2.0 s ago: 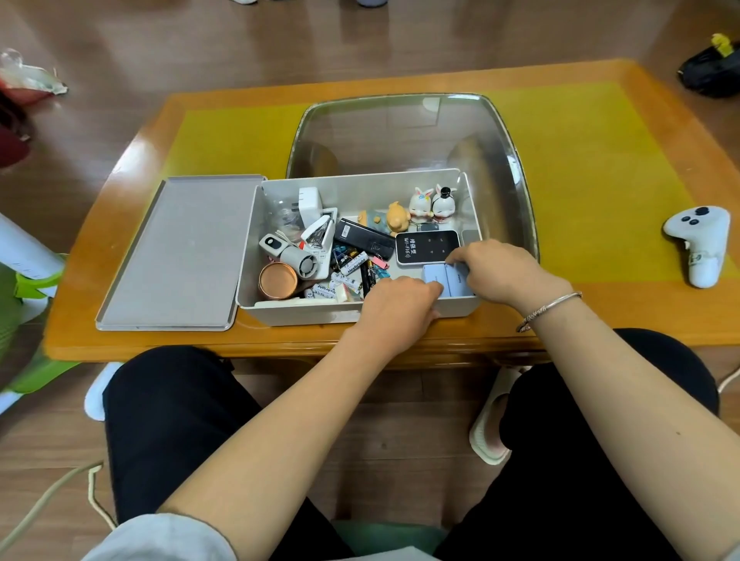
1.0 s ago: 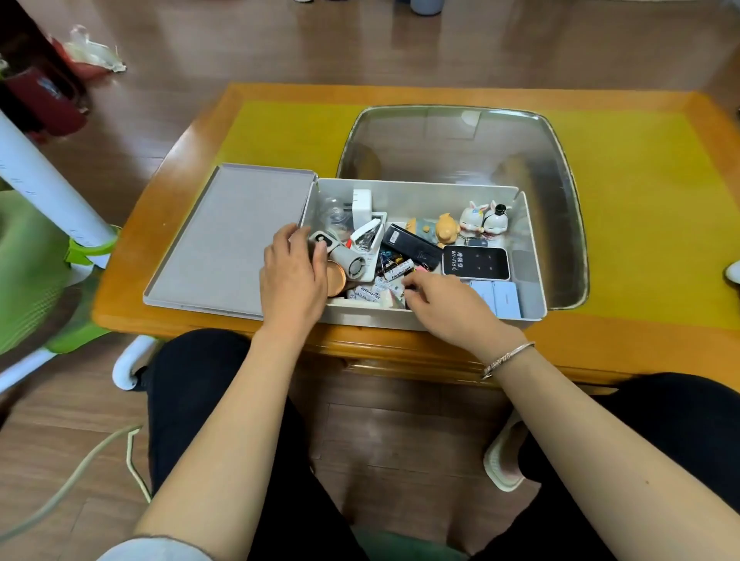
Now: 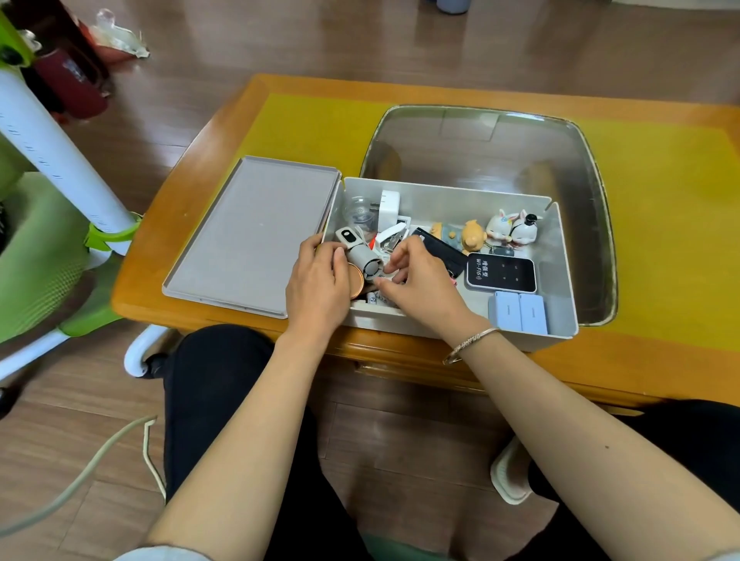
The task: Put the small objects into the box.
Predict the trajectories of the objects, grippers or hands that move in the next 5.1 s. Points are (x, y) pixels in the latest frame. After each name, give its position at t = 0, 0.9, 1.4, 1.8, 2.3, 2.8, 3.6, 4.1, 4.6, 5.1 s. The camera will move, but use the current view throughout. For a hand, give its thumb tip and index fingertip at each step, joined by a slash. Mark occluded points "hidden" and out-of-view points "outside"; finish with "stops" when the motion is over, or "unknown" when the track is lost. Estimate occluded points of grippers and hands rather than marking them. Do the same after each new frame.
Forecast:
white cube charger: (388, 208) (388, 208) (386, 211) (394, 204) (447, 227) (457, 250) (458, 260) (452, 257) (510, 267) (541, 310)
left hand: (335, 248)/(339, 246) (374, 263)/(347, 244) (372, 273)/(348, 234) (371, 270)/(347, 238) (397, 254)/(388, 238) (466, 272)/(455, 245) (458, 280)/(445, 245) (436, 261)/(435, 244) (496, 302)/(469, 262) (506, 331)/(500, 320)
right hand: (373, 279)/(388, 259) (428, 279)/(424, 259) (381, 223)/(383, 190) (394, 215)/(384, 199) (454, 237)/(460, 204) (453, 278)/(459, 244) (439, 287)/(462, 232) (446, 277)/(462, 239) (506, 258)/(523, 242) (523, 297)/(524, 288)

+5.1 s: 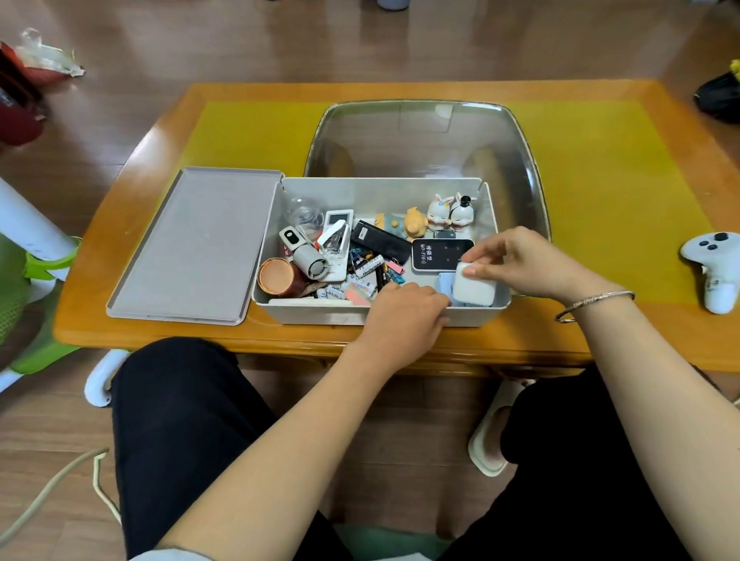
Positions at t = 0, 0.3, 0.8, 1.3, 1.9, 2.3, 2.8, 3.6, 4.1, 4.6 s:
white cube charger: (474, 285) (479, 291) (477, 296) (470, 298) (460, 288) (453, 280) stops
red canister with gold top: (279, 278) (279, 278) (279, 278) (279, 278) (282, 275) (284, 273) (275, 259) (259, 218) (344, 238) (421, 206)
white remote control: (335, 245) (335, 245) (335, 245) (335, 245) (335, 245) (335, 245) (335, 245) (321, 259) (330, 270) (337, 279)
black rectangular device: (380, 242) (380, 242) (380, 242) (380, 242) (374, 239) (358, 239) (362, 289) stops
left hand: (449, 309)/(444, 300) (448, 307)/(447, 287) (449, 309)/(456, 282) (446, 307)/(456, 279) (317, 252)/(309, 230) (312, 285)/(285, 247) (293, 264)/(274, 232) (269, 231)/(241, 197) (344, 259)/(336, 216) (363, 250)/(359, 237)
right hand: (460, 275)/(461, 267) (475, 277)/(462, 275) (462, 266)/(458, 268) (459, 262)/(463, 273) (396, 250)/(394, 225) (369, 247)/(377, 241) (348, 236)/(347, 231) (328, 285)/(317, 276) (353, 234)/(353, 222) (423, 212)/(434, 184)

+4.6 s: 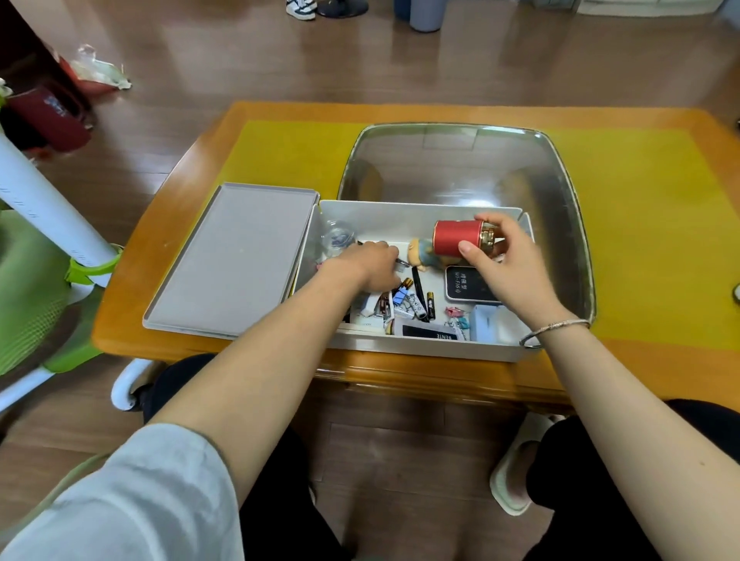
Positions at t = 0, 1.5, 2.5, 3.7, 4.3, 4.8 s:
red canister with gold top: (465, 238) (455, 262) (461, 257) stops
white remote control: (369, 303) (322, 258) (427, 290) stops
left hand: (396, 274)/(392, 260) (398, 301)/(392, 291) (409, 297)/(410, 269) (404, 306)/(392, 312) (396, 329)/(415, 329) (411, 322)/(424, 325)
right hand: (463, 242)/(476, 214) (452, 268)/(462, 237) (457, 268)/(473, 232) stops

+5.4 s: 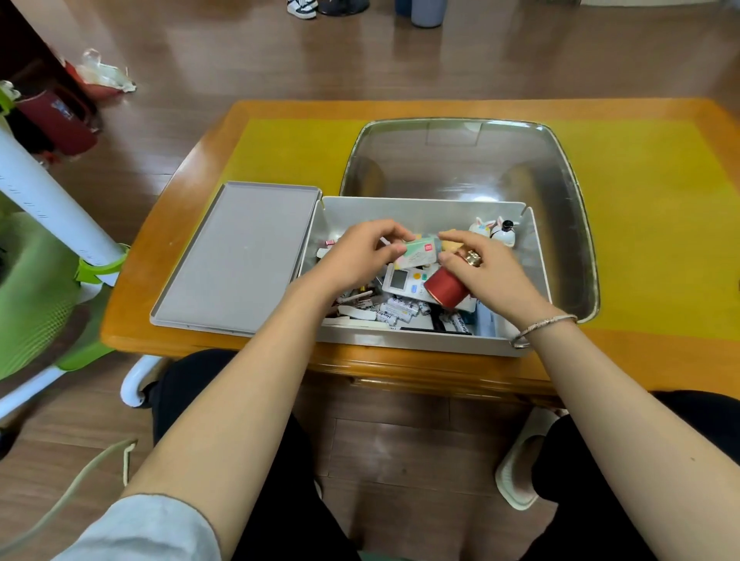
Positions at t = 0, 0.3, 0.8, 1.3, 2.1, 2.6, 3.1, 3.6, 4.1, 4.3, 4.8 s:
red canister with gold top: (451, 282) (460, 269) (472, 260) (448, 258) (423, 214) (394, 229) (388, 250) (392, 239) stops
small green and white packet: (416, 252) (435, 235) (454, 224) (421, 225) (378, 220) (353, 215) (366, 221) (363, 228) (357, 216) (356, 216) (376, 222)
left hand: (402, 244)/(411, 242) (415, 228)/(415, 215) (408, 238)/(389, 216) (383, 238)/(379, 220) (367, 216)/(361, 226) (343, 213)/(343, 223) (352, 216)/(350, 228) (352, 224)/(342, 227) (349, 211)/(346, 216) (338, 208)/(348, 211) (375, 243)/(376, 204)
right hand: (437, 253)/(434, 241) (447, 238)/(449, 242) (465, 227)/(468, 237) (432, 232)/(438, 236) (420, 213)/(432, 185) (396, 242)/(390, 210) (394, 262)/(376, 241) (401, 247)/(382, 222) (393, 243)/(389, 215) (391, 235)/(391, 201) (383, 207)/(378, 200)

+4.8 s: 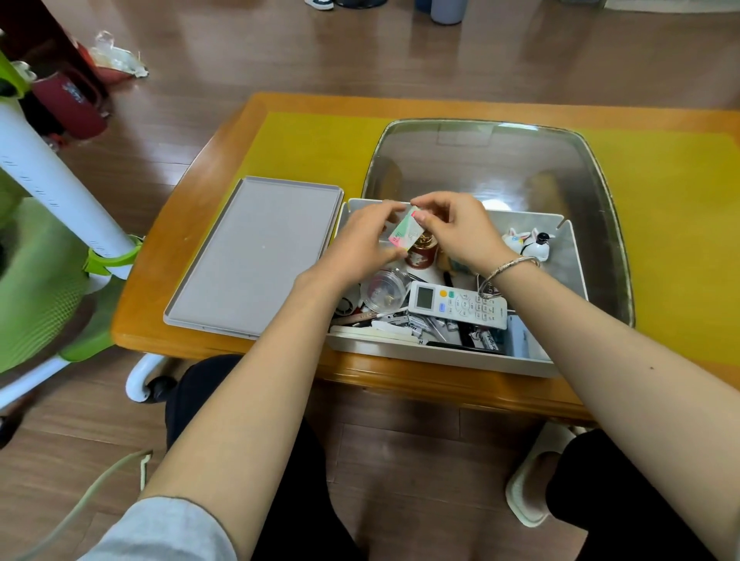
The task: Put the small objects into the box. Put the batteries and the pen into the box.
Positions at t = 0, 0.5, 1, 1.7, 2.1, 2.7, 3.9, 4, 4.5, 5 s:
white remote control: (457, 305) (457, 305) (457, 305) (457, 305) (457, 305) (454, 305) (462, 349) stops
small green and white packet: (406, 229) (394, 231) (393, 245) stops
clear plastic jar: (384, 290) (384, 290) (384, 290) (384, 290) (384, 290) (384, 290) (398, 273) (415, 268) (439, 281) (443, 277)
clear round jar lid: (383, 289) (383, 289) (383, 289) (383, 289) (383, 289) (383, 289) (399, 269) (417, 263) (440, 267) (457, 276)
left hand: (405, 251)/(407, 210) (401, 254)/(389, 218) (397, 252)/(388, 270) (418, 263)/(407, 275) (416, 256)/(397, 266) (357, 270)/(364, 248) (347, 281)/(339, 240) (350, 267)/(341, 238) (435, 299)/(425, 257) (457, 304)/(428, 285)
right hand: (415, 213)/(410, 206) (421, 218)/(422, 209) (419, 248)/(418, 221) (425, 250)/(415, 220) (431, 254)/(426, 213) (457, 320)/(454, 282) (401, 261)/(398, 250) (419, 262)/(411, 248) (448, 300)/(445, 251) (449, 276)/(443, 267)

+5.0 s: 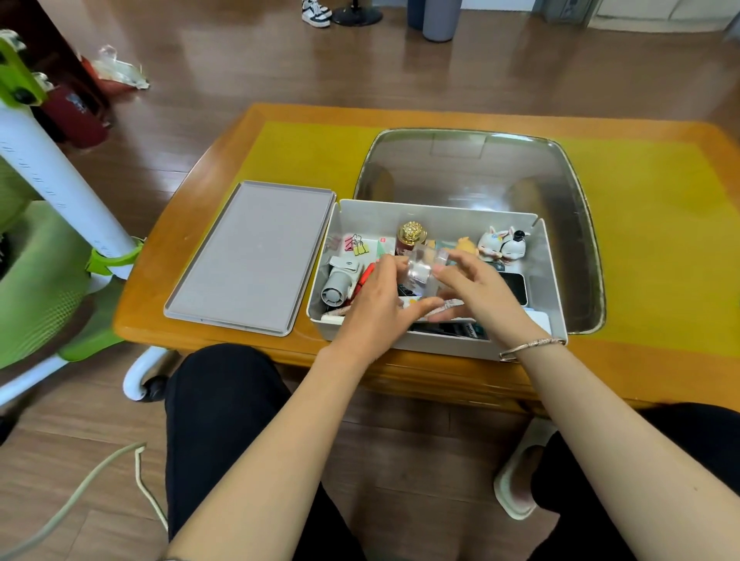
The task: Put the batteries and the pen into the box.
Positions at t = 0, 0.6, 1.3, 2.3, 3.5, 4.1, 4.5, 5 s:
clear plastic jar: (423, 266) (427, 277) (425, 277) (338, 243) stops
clear round jar lid: (436, 266) (443, 278) (443, 278) (520, 275) hidden (508, 286) hidden hidden
pink and blue binder clips: hidden hidden hidden hidden (463, 330) (457, 320) (453, 314) (475, 314)
dark grey pen: hidden hidden hidden (416, 281) (432, 284) (427, 281) stops
left hand: (437, 292)/(411, 276) (431, 290)/(429, 249) (431, 289)/(425, 251) (358, 261)/(326, 224) (364, 251)/(327, 232) stops
right hand: (430, 267)/(425, 260) (438, 253)/(422, 267) (437, 266)/(425, 264) (505, 284)/(509, 252) (476, 297)/(459, 296) (456, 321)/(448, 326) (467, 306)/(455, 300) (464, 305)/(466, 305)

